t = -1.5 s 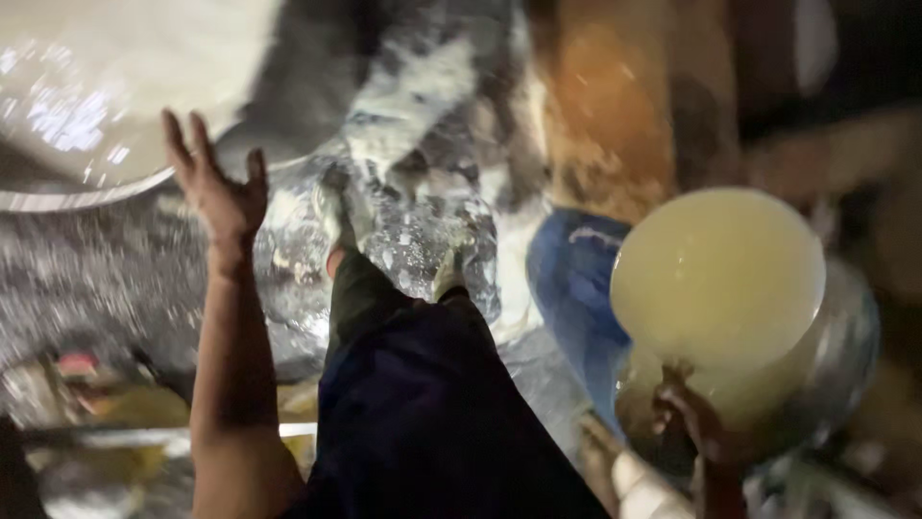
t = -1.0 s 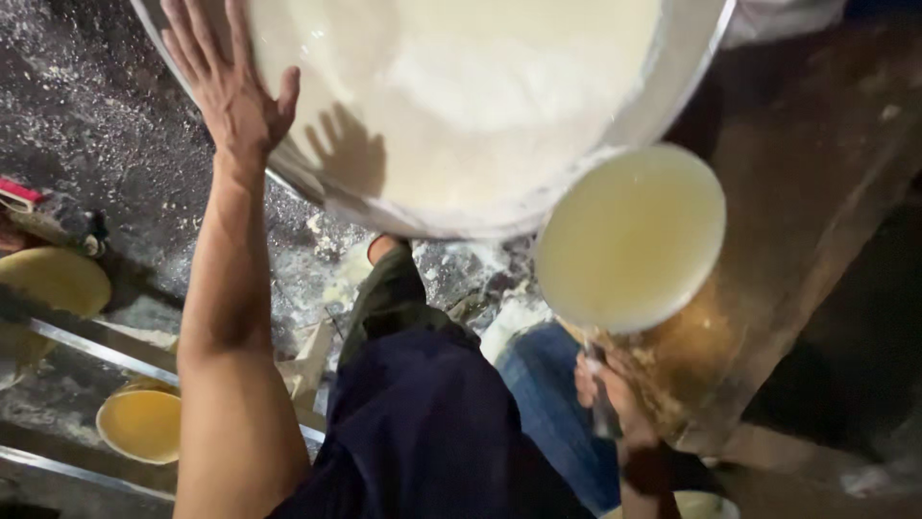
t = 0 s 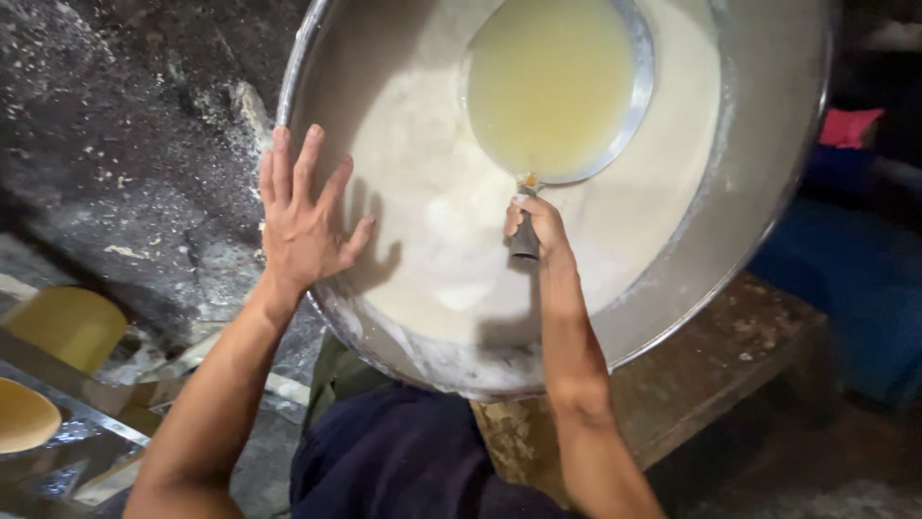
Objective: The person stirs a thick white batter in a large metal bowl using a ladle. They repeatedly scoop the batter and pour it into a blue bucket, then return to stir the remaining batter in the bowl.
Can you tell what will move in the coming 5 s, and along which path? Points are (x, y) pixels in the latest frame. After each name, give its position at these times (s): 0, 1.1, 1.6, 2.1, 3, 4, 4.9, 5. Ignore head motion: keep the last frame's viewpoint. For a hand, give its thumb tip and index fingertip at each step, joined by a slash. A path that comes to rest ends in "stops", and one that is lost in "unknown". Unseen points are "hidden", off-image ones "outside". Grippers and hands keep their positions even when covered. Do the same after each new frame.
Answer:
large round metal ladle: (558, 89) (758, 267) (707, 289) (653, 181) (580, 23) (491, 162) (524, 297) (525, 308)
left hand: (368, 217)/(348, 163) (301, 158)/(278, 128) (337, 213)/(313, 182) (385, 248)/(353, 192) (373, 241)/(338, 194) (370, 243)/(333, 192) (361, 221)/(326, 168) (361, 220)/(326, 167)
right hand: (519, 199)/(519, 208) (650, 322)/(662, 320) (557, 350)/(575, 354) (557, 272)/(580, 283) (544, 135)/(582, 124) (490, 227)/(506, 217) (524, 344)/(533, 335) (531, 360)/(542, 348)

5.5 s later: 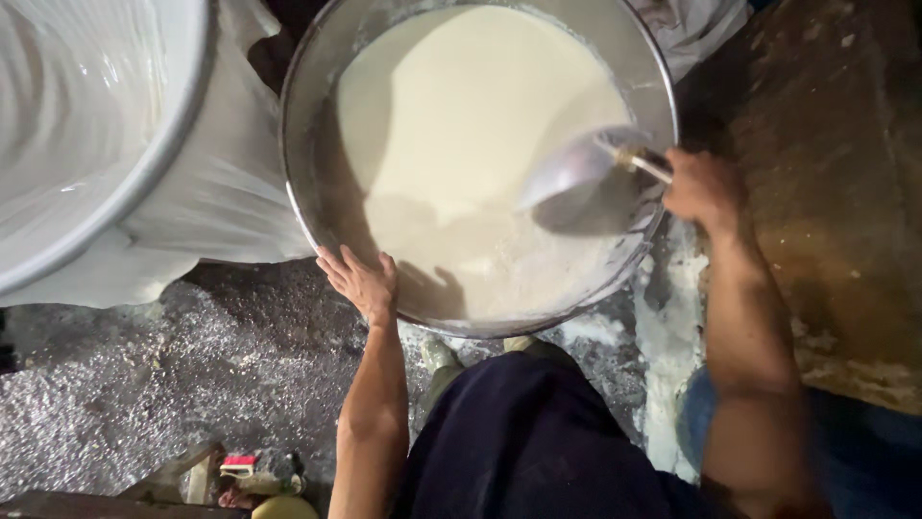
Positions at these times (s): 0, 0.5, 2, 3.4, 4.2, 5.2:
large round metal ladle: (583, 164) (552, 60) (576, 202) (407, 181) (423, 227) (568, 237)
left hand: (382, 256)/(340, 248) (378, 262)/(337, 254) (375, 259)/(338, 251) (374, 262)/(335, 253) (373, 233)/(329, 230) (385, 230)/(343, 222)
right hand: (673, 188)/(673, 166) (583, 142)/(602, 124) (551, 251)/(553, 251) (449, 231)/(462, 206) (475, 261)/(479, 237) (641, 259)/(637, 239)

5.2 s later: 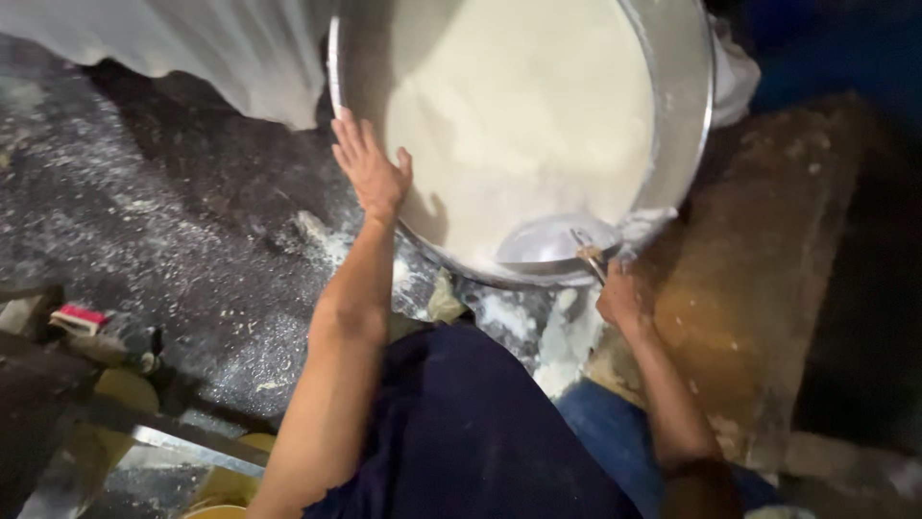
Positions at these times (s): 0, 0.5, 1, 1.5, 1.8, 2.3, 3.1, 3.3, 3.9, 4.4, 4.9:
large round metal ladle: (558, 242) (608, 252) (733, 290) (700, 164) (644, 136) (615, 188) (569, 179) (559, 164) (520, 111) (467, 114) (459, 162)
left hand: (403, 151)/(364, 120) (400, 147)/(364, 113) (396, 138)/(349, 98) (386, 138)/(336, 98) (380, 134)/(335, 101) (377, 134)/(339, 101) (377, 129)/(336, 100) (376, 133)/(337, 99) (381, 134)/(343, 101) (381, 130)/(343, 96) (372, 138)/(339, 95)
right hand: (612, 289)/(615, 271) (676, 307)/(679, 290) (813, 357)/(818, 342) (733, 259)/(761, 254) (624, 213)/(645, 213) (567, 228)/(567, 231) (530, 219)/(531, 222) (523, 211)/(526, 214) (502, 178)/(505, 181) (489, 181)/(495, 171) (488, 221)/(493, 210)

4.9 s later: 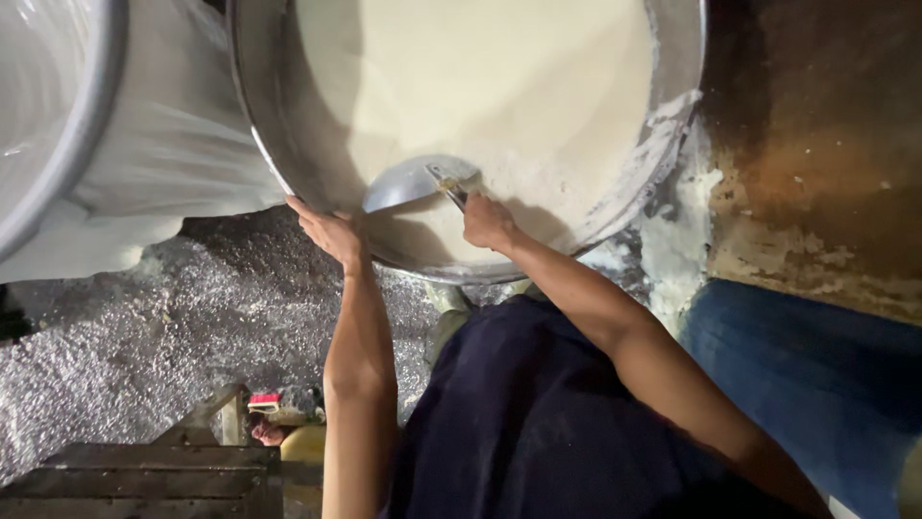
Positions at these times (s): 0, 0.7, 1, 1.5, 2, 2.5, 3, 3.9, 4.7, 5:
large round metal ladle: (419, 183) (499, 216) (548, 221) (610, 207) (763, 168) (721, 39) (624, 42) (569, 125) (479, 104) (424, 114)
left hand: (332, 213)/(284, 199) (325, 214)/(279, 201) (326, 209)/(280, 199) (320, 198)/(276, 198) (320, 210)/(274, 201) (325, 206)/(278, 200) (326, 209)/(277, 203) (318, 207)/(268, 200) stops
right hand: (475, 220)/(477, 205) (556, 249)/(557, 242) (608, 250)/(610, 236) (702, 232)/(696, 213) (915, 216)/(909, 191) (799, 162)/(833, 140) (601, 148)/(620, 149) (545, 184)/(554, 177) (487, 180)/(491, 183) (461, 185)/(471, 176)

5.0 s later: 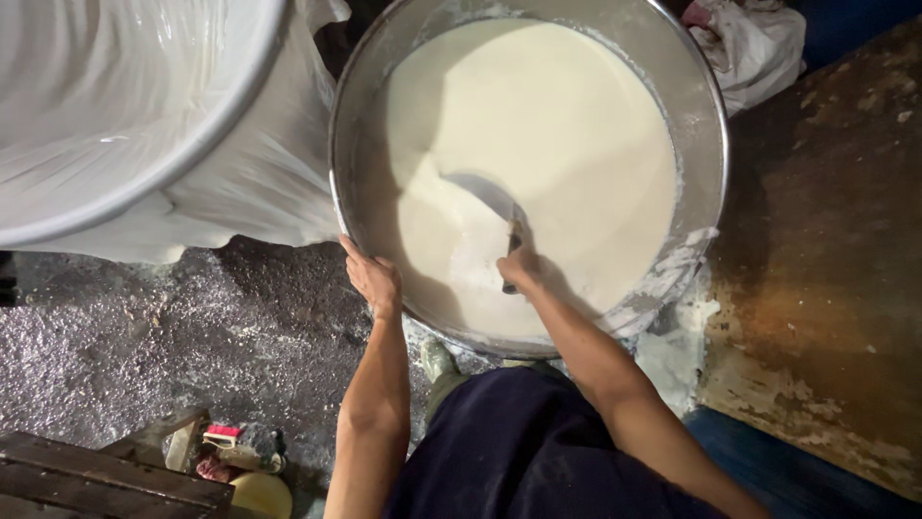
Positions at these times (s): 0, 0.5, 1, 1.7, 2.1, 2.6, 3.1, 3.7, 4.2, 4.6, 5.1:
large round metal ladle: (487, 196) (450, 234) (490, 277) (582, 307) (630, 308) (752, 316) (823, 289) (820, 291) (808, 350) outside outside
left hand: (377, 259)/(337, 237) (380, 259)/(340, 236) (378, 258)/(340, 237) (376, 261)/(339, 238) (377, 254)/(340, 237) (377, 251)/(344, 235) (374, 244)/(337, 231) (370, 250)/(317, 231) (435, 385)/(423, 368) (447, 399)/(447, 394) (493, 391)/(474, 390)
right hand: (505, 263)/(514, 257) (497, 285)/(501, 271) (532, 323)/(535, 313) (642, 353)/(646, 340) (712, 344)/(715, 346) (897, 396)/(896, 385) (869, 416)/outside (703, 368)/(682, 351) (692, 381)/(690, 384) (802, 471)/(794, 465) outside

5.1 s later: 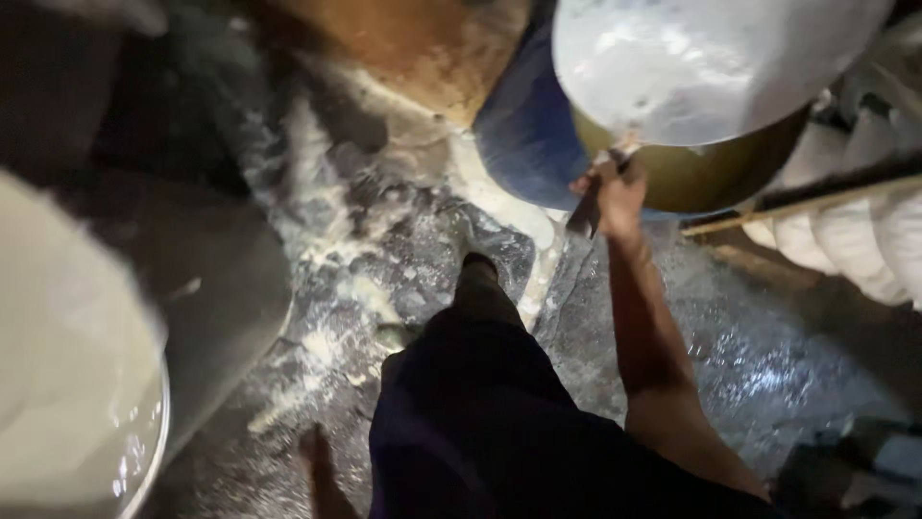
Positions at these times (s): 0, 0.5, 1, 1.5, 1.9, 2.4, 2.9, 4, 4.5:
large round metal ladle: (709, 52) (703, 92) (640, 93) (657, 67) (435, 79) (152, 226) (76, 275) outside (776, 45)
left hand: (323, 396)/(321, 409) (354, 330)/(331, 329) (387, 329)/(363, 327) (341, 340)/(316, 342) (243, 453)/(226, 475) (217, 462)/(193, 506) (213, 449)/(187, 491) (193, 413)/(156, 449) (349, 316)/(323, 297)
right hand: (604, 157)/(605, 155) (644, 152)/(654, 160) (633, 184)/(635, 195) (703, 188)/(709, 191) (544, 159)/(543, 162) (276, 248)/(282, 246) (185, 279)/(192, 277) (382, 56)/(378, 35) (691, 138)/(695, 138)

